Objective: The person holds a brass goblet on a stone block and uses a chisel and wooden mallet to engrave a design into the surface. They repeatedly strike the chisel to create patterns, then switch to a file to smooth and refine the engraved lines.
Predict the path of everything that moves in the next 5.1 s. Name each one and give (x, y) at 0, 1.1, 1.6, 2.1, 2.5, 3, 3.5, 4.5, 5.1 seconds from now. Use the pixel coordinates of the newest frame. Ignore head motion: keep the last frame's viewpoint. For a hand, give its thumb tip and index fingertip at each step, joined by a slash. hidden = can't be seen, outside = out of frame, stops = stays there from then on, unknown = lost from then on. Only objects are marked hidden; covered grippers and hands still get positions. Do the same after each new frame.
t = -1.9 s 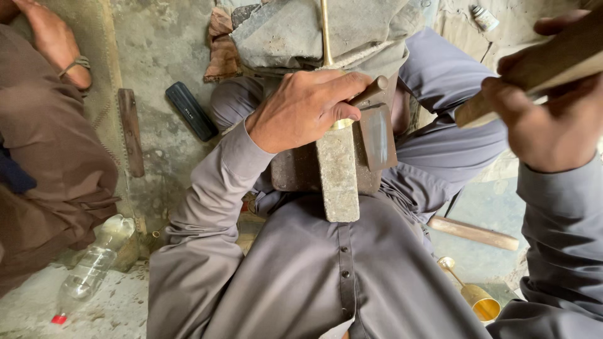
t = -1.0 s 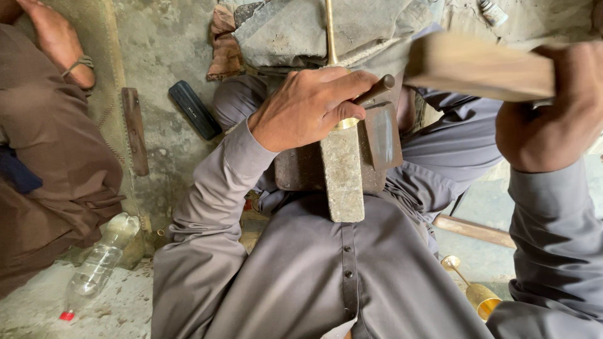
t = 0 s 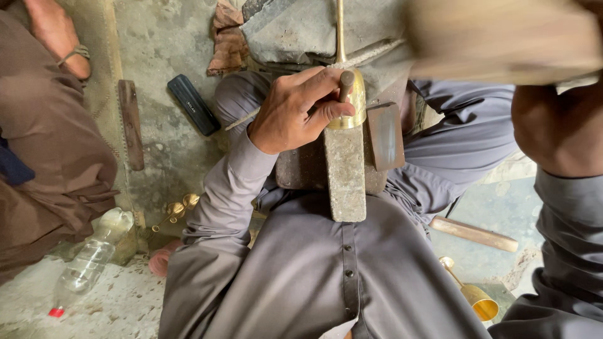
wooden mallet block: (509, 40) (480, 124) (543, 135) (498, 174) (466, 188) (545, 164) (447, 161) (551, 177) (557, 183)
metal engraving chisel: (344, 92) (358, 73) (396, 93) (398, 115) (390, 124) (393, 104) (389, 122) (382, 115) (374, 111)
left hand: (354, 113)/(345, 86) (363, 97)/(371, 61) (379, 113)/(402, 80) (356, 107)/(417, 107) (356, 114)/(402, 119) (368, 118)/(405, 95) (364, 116)/(402, 116) (361, 113)/(391, 110) (354, 110)/(385, 102)
right hand: (556, 87)/(545, 50) (434, 153)/(462, 139) (463, 173)/(528, 143) (435, 184)/(495, 172) (441, 183)/(501, 180) (452, 182)/(518, 166) (445, 187)/(498, 170) (460, 172)/(535, 161) (469, 175)/(544, 160)

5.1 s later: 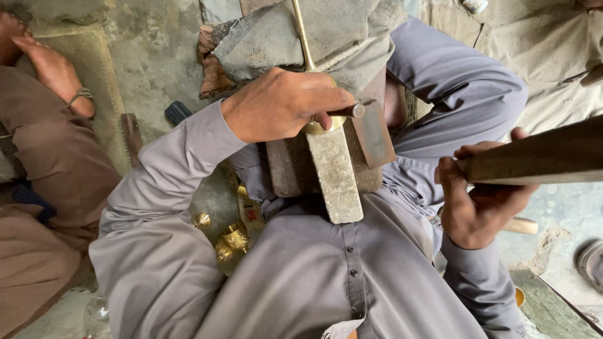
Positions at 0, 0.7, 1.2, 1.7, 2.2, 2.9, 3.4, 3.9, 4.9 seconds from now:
wooden mallet block: (535, 157) (453, 131) (513, 88) (483, 17) outside (329, 35) (333, 40) (345, 44) (368, 57)
metal engraving chisel: (342, 111) (299, 81) (280, 80) (282, 78) (273, 81) (273, 95) (271, 96) (270, 98) hidden
left hand: (325, 113)/(350, 102) (326, 94)/(322, 90) (298, 91)/(286, 65) (304, 92)/(289, 70) (293, 99)/(276, 74) (290, 101)/(263, 77) (289, 100)/(280, 96) (284, 105)/(275, 98) (302, 112)/(293, 111)
right hand: (450, 161)/(518, 135) (472, 164)/(492, 140) (462, 154)/(490, 129) (473, 53)/outside (504, 22)/outside (459, 40)/outside (455, 42)/outside (477, 58)/(418, 17) (475, 98)/(458, 57)

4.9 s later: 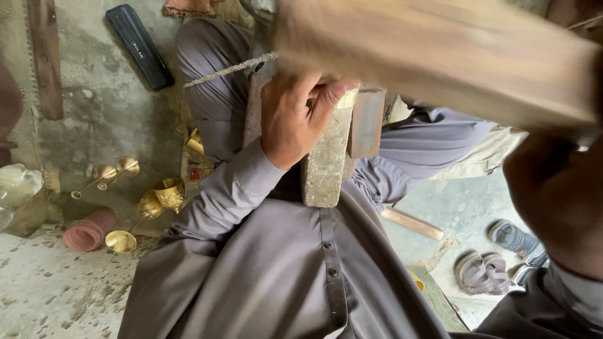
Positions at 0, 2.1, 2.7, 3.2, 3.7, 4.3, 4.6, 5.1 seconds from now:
wooden mallet block: (448, 58) (542, 74) (499, 85) (546, 82) (565, 84) (567, 86) (515, 60) (574, 58)
metal engraving chisel: hidden (424, 29) (424, 50) (422, 54) (420, 49) (420, 43) (416, 44) (407, 39)
left hand: (351, 87)/(335, 82) (413, 51)/outside (401, 68)/(428, 34) (400, 70)/(437, 32) (398, 60)/(436, 26) (404, 60)/(429, 23) (404, 59)/(427, 24) (399, 71)/(413, 20)
right hand: (531, 133)/(549, 93) (495, 132)/(526, 99) (471, 127)/(505, 95) (485, 124)/(528, 87) (506, 119)/(549, 73) (509, 111)/(562, 58) (522, 109)/(553, 74) (556, 97)/(556, 59)

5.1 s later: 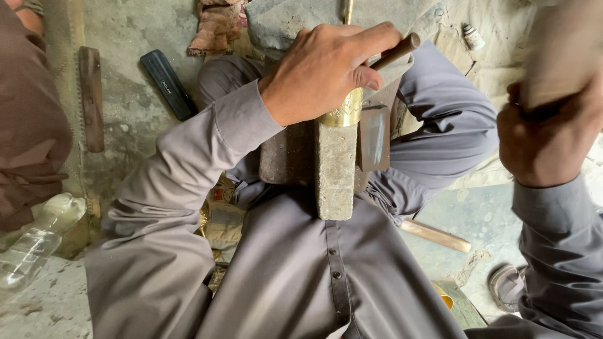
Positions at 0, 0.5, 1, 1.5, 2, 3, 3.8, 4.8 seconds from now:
wooden mallet block: (558, 61) (556, 52) (481, 64) (508, 68) (554, 122) (516, 116) (486, 86) (514, 47)
metal engraving chisel: (389, 57) (387, 63) (374, 64) (372, 67) (389, 96) (377, 94) (360, 84) (331, 80)
left hand: (385, 87)/(392, 41) (382, 85)/(387, 49) (378, 80)/(371, 54) (373, 85)/(376, 46) (374, 94)/(397, 85) (366, 94)/(400, 74) (359, 97)/(369, 65) (341, 96)/(338, 71)
right hand: (546, 100)/(538, 64) (545, 84)/(549, 51) (540, 114)/(541, 91) (536, 131)/(539, 116) (507, 111)/(532, 104) (530, 109)/(539, 94) (527, 99)/(533, 76) (519, 88)/(525, 65)

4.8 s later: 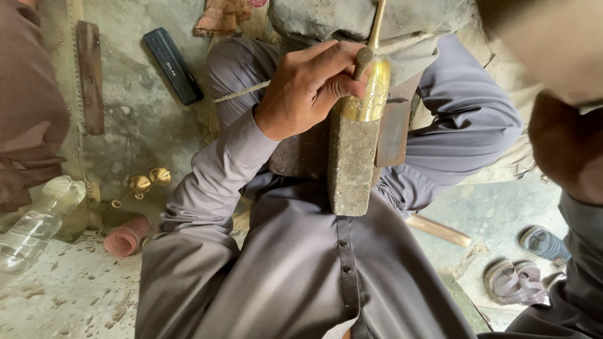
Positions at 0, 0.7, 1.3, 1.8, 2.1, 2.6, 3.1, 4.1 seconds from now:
wooden mallet block: (556, 47) (453, 44) (432, 34) (424, 25) (408, 30) (400, 62) (423, 91) (489, 108)
metal engraving chisel: (359, 72) (352, 76) (346, 80) (336, 74) (337, 72) (325, 80) (328, 82) (322, 69)
engraved brass goblet: (367, 88) (367, 88) (367, 88) (367, 88) (367, 88) (367, 88) (372, 82) (415, 93)
left hand: (369, 90)/(367, 62) (356, 93)/(350, 78) (354, 93)/(352, 77) (352, 90)/(346, 79) (351, 86)/(341, 81) (341, 88)/(334, 77) (340, 100)/(330, 82) (347, 83)/(324, 56)
right hand: (555, 92)/(567, 68) (544, 97)/(554, 73) (533, 91)/(540, 68) (533, 62)/(523, 38) (525, 61)/(503, 5) (496, 96)/(485, 61) (396, 133)/(391, 85) (445, 127)/(489, 92)

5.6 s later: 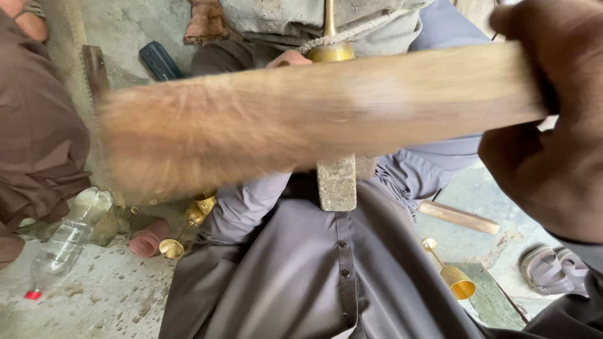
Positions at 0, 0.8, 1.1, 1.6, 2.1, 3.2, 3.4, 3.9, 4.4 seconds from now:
wooden mallet block: (339, 111) (404, 41) (522, 43) (420, 37) (499, 44) (474, 55) (547, 84) (595, 100) hidden
metal engraving chisel: hidden hidden (344, 62) (357, 67) (370, 58) (387, 66) (295, 34) (258, 42) (240, 45)
left hand: (328, 88)/(312, 77) (354, 81)/(341, 67) (364, 75)/(349, 41) (373, 80)/(354, 53) (380, 78)/(362, 55) (385, 85)/(375, 52) (318, 49)/(303, 29) (270, 48)/(252, 18) (253, 51)/(242, 30)
right hand: (532, 91)/(523, 23) (536, 71)/(529, 20) (525, 68)/(529, 23) (518, 63)/(526, 25) (512, 57)/(520, 26) (508, 80)/(516, 62) (517, 123)/(526, 107) (557, 131)/(567, 109) outside

